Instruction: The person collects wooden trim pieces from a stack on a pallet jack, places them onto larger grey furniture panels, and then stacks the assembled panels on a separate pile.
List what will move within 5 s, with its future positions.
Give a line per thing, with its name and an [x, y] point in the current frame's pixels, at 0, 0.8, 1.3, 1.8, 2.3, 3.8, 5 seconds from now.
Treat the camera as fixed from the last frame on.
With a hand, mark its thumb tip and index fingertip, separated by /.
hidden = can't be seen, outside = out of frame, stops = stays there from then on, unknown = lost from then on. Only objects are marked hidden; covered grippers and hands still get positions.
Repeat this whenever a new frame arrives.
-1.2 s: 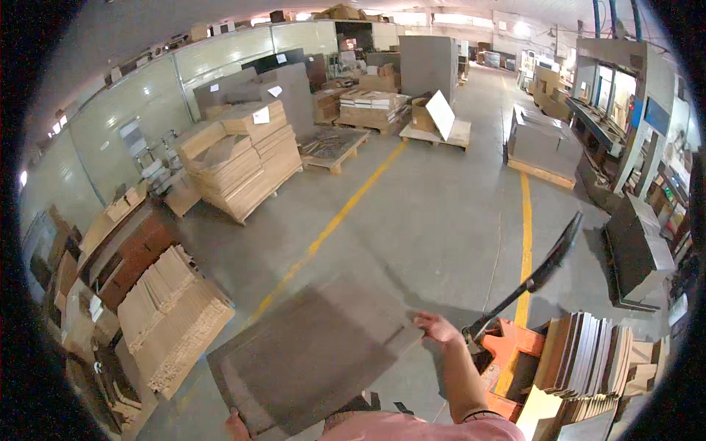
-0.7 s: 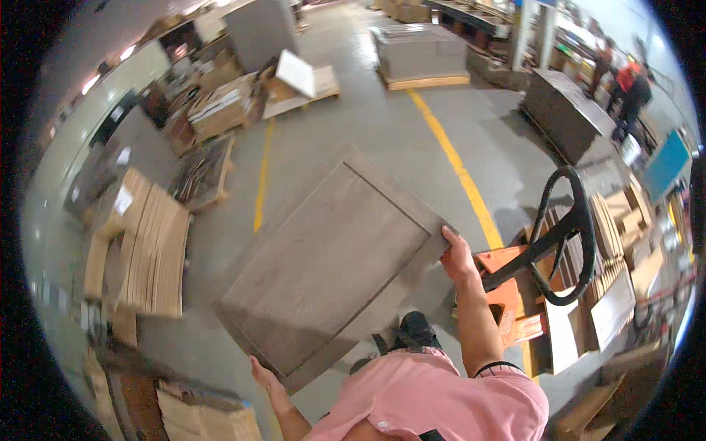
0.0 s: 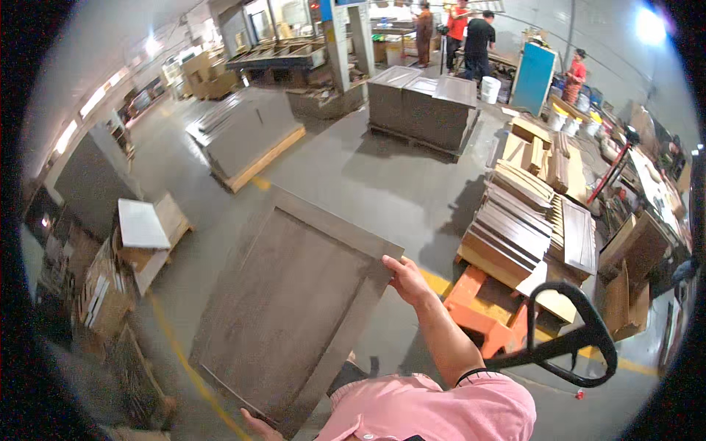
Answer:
grey wood-grain cabinet door panel: [289, 309] [391, 157] [427, 118] [464, 97] [458, 94] stops
left hand: [239, 411]/[247, 409] [312, 176]/[316, 184] [365, 123]/[366, 131] [418, 92]/[418, 98] [424, 102]/[424, 108] [466, 106]/[466, 112] [482, 112]/[468, 110]
right hand: [386, 257]/[382, 257] [468, 169]/[467, 171] [484, 132]/[484, 134] [511, 115]/[512, 118] [492, 101]/[492, 103] [476, 101]/[476, 106] [481, 92]/[474, 88]

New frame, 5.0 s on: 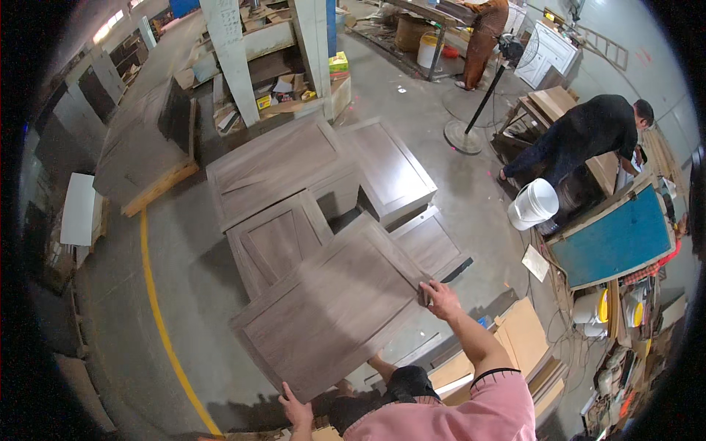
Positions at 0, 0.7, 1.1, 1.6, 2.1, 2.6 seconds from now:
left hand: [313, 403]/[282, 384] [312, 401]/[289, 385] [312, 405]/[288, 389] [276, 381]/[271, 384] stops
right hand: [430, 306]/[423, 284] [438, 299]/[434, 274] [439, 301]/[432, 278] [408, 266]/[411, 258] stops

